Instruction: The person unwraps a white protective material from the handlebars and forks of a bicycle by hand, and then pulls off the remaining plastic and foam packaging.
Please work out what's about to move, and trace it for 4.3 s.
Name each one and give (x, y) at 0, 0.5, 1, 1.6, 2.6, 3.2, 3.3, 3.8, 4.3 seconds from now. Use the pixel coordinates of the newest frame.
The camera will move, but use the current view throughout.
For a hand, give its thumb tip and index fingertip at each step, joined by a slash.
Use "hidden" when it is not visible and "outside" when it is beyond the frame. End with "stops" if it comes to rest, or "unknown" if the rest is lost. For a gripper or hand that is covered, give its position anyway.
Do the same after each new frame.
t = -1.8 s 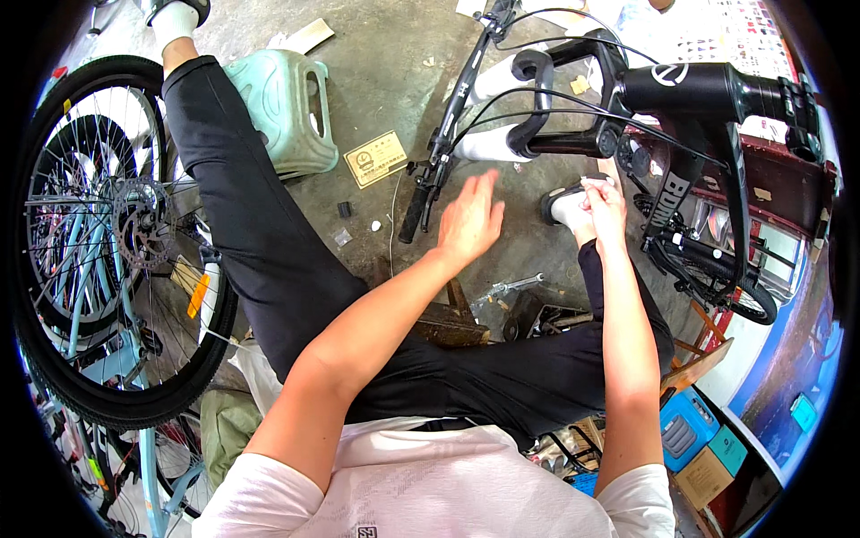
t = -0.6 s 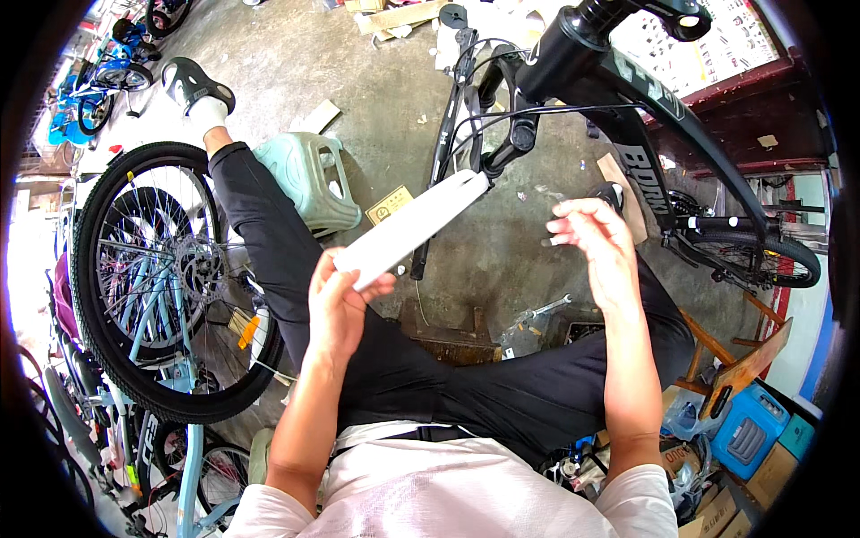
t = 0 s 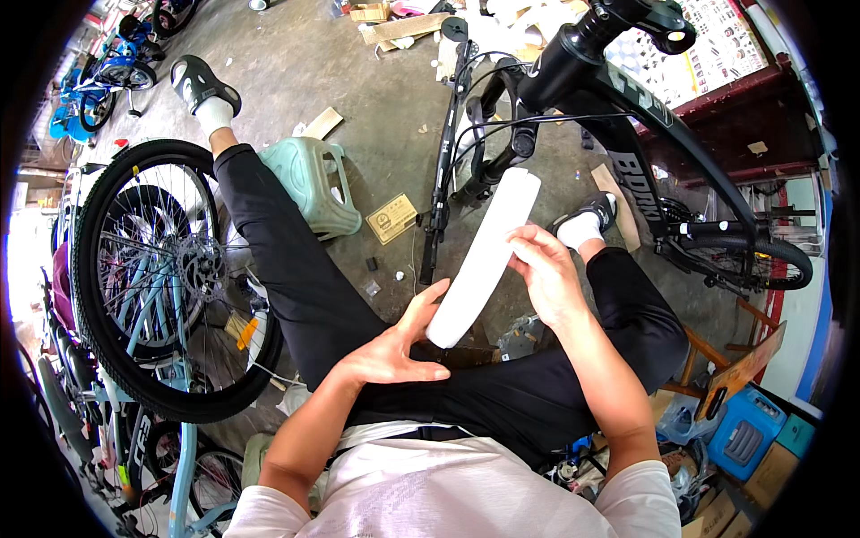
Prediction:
white foam sleeve: (484, 258) (467, 275) (486, 263) (452, 241) (438, 247) (445, 253) (444, 253) (450, 257) (449, 242)
clear tape strip: hidden hidden hidden (485, 243) (489, 247) (478, 270) (480, 270) (479, 278) (492, 273)
left hand: (447, 354)/(446, 283) (436, 252)/(486, 284) (473, 298)/(467, 266) (454, 276)/(427, 239) (443, 269)/(452, 256) (410, 243)/(471, 255) (407, 242)/(475, 255) (429, 258)/(463, 281) (445, 267)/(439, 257)
right hand: (516, 244)/(508, 240) (497, 257)/(489, 260) (494, 257)/(500, 253) (498, 252)/(496, 253) (523, 258)/(515, 264) (553, 272)/(548, 281) (558, 274)/(553, 284) (552, 280)/(551, 290) (535, 286)/(528, 289)

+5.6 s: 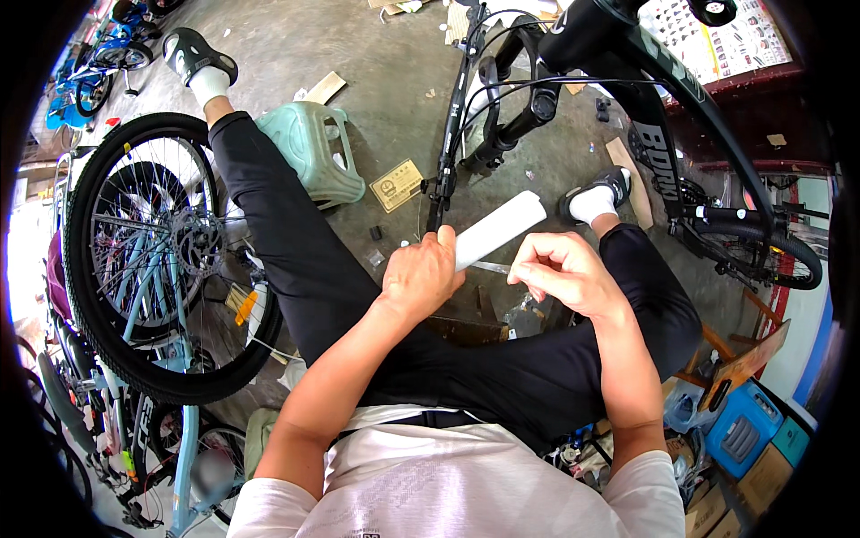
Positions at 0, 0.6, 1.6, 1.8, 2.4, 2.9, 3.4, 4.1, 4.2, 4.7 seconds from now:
white foam sleeve: (470, 243) (499, 300) (482, 245) (469, 239) (420, 212) (434, 214) (488, 212) (454, 193) (460, 194) (472, 197)
clear tape strip: (492, 268) (516, 258) (505, 259) (503, 259) (471, 230) (468, 236) (477, 227) (490, 214) stops
left hand: (454, 270)/(439, 250) (480, 296)/(487, 288) (487, 305)/(476, 271) (482, 299)/(476, 275) (423, 258)/(446, 247) (457, 239)/(449, 238) (480, 251)/(465, 205) (463, 220)/(455, 198) (466, 221)/(453, 196) (472, 234)/(452, 197)
right hand: (518, 269)/(519, 284) (510, 215)/(526, 233) (495, 258)/(481, 241) (501, 249)/(490, 248) (503, 243)/(495, 254) (486, 255)/(499, 255) (496, 237)/(505, 241) (508, 228)/(503, 234) (507, 228)/(502, 233) (499, 229)/(505, 234)

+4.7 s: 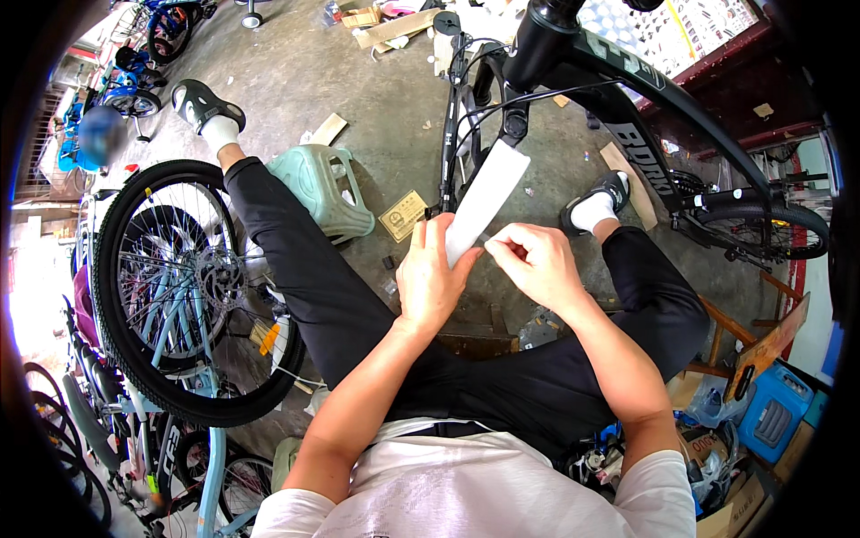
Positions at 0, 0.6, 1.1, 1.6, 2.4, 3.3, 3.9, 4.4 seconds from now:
white foam sleeve: (470, 219) (476, 226) (445, 272) outside (433, 5) hidden hidden hidden
left hand: (472, 253)/(448, 220) (470, 259)/(448, 226) (432, 290)/(427, 255) (324, 181)/(317, 170) (380, 202)/(379, 199) (457, 131)/(462, 125) (457, 148)/(454, 148) (472, 171)/(469, 168)
right hand: (493, 245)/(500, 249) (483, 247)/(467, 226) (461, 284)/(453, 254) outside (492, 228)/(486, 224) (491, 145)/(490, 129) (490, 148)/(490, 145) (477, 153)/(484, 162)

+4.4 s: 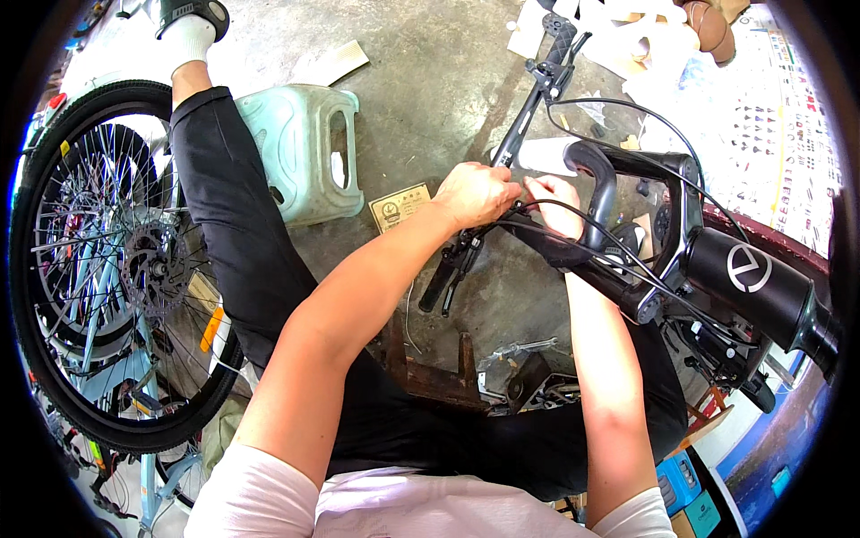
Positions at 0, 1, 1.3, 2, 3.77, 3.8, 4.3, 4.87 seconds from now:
left hand: (508, 199)/(506, 194) (515, 162)/(508, 158) (542, 128)/(526, 135) (537, 120)/(525, 123) (475, 214)/(472, 219) (475, 215)/(472, 220) (481, 230)/(479, 232) (500, 206)/(495, 209)
right hand: (522, 178)/(522, 189) (577, 149)/(584, 152) (586, 157)/(594, 161) (581, 146)/(592, 149) (523, 187)/(512, 180) (523, 186)/(511, 181) (523, 190)/(520, 193) (540, 193)/(538, 199)

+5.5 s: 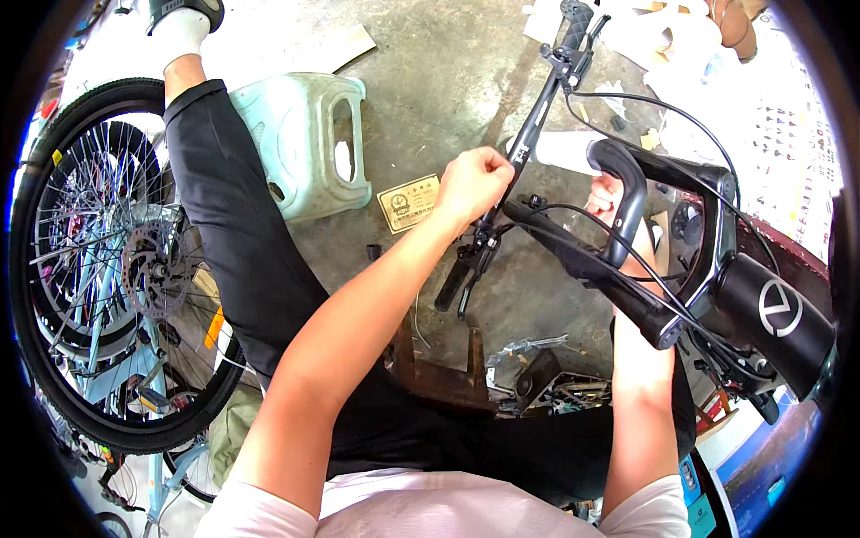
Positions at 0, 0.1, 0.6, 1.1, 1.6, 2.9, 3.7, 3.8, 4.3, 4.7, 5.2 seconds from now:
white foam sleeve: (567, 151) (567, 151) (567, 151) (567, 151) (567, 152) (536, 133) (435, 497) (445, 496) (555, 477) (512, 467) (429, 430)
black bicycle handlebar and fork: (523, 148) (523, 148) (523, 148) (523, 148) (511, 155) (542, 133) stops
left hand: (508, 179)/(505, 181) (511, 165)/(508, 167) (561, 115)/(568, 118) (581, 119)/(575, 119) (538, 109)/(537, 111) (520, 119)/(509, 118) (280, 394)/(296, 379) (286, 398)/(311, 386) (395, 343)/(389, 297) (492, 387)/(499, 340) (450, 305)/(442, 289)
right hand: (602, 182)/(595, 182) (613, 172)/(609, 176) (591, 112)/(597, 124) (587, 90)/(583, 98) (606, 124)/(602, 115) (608, 190)/(597, 183) (504, 434)/(550, 470) (488, 443)/(529, 421) (497, 408)/(559, 325) (478, 400)/(532, 309) (471, 393)/(490, 313)

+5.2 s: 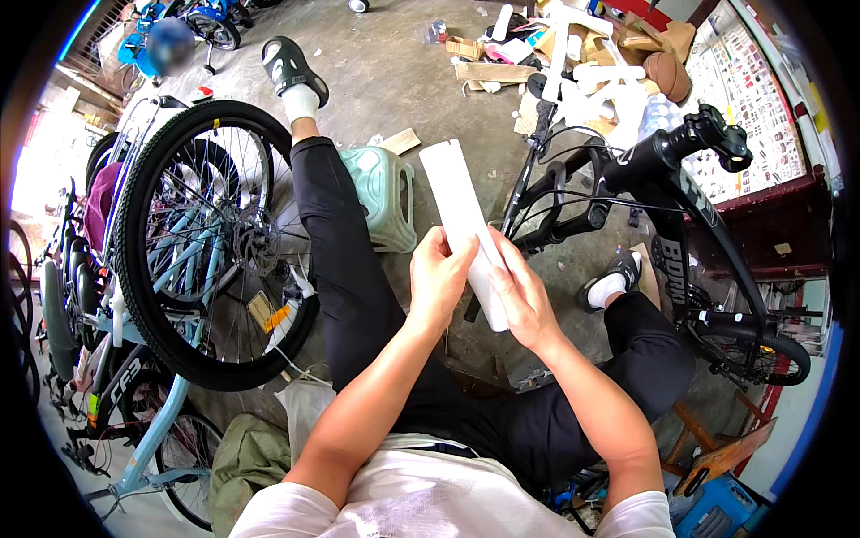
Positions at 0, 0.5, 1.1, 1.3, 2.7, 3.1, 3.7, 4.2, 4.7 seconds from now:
white foam sleeve: (465, 234) (449, 215) (405, 210) (401, 203) (415, 193) (451, 216) (428, 214) (446, 209) (434, 221)
clear tape strip: hidden hidden (456, 205) hidden (442, 220) (445, 222) (449, 224) (451, 234) (453, 245)
left hand: (472, 239)/(468, 242) (463, 252)/(460, 242) (377, 221)/(393, 229) (372, 216)/(391, 222) (414, 220)/(400, 181) (441, 255)/(444, 201) (418, 234)/(424, 233) (434, 243)/(418, 195) (443, 249)/(442, 233)
right hand: (488, 275)/(493, 230) (459, 292)/(476, 238) (474, 192)/(448, 185) (452, 186)/(410, 196) (460, 234)/(455, 244) (472, 225)/(459, 228) (461, 233)/(462, 245) stops

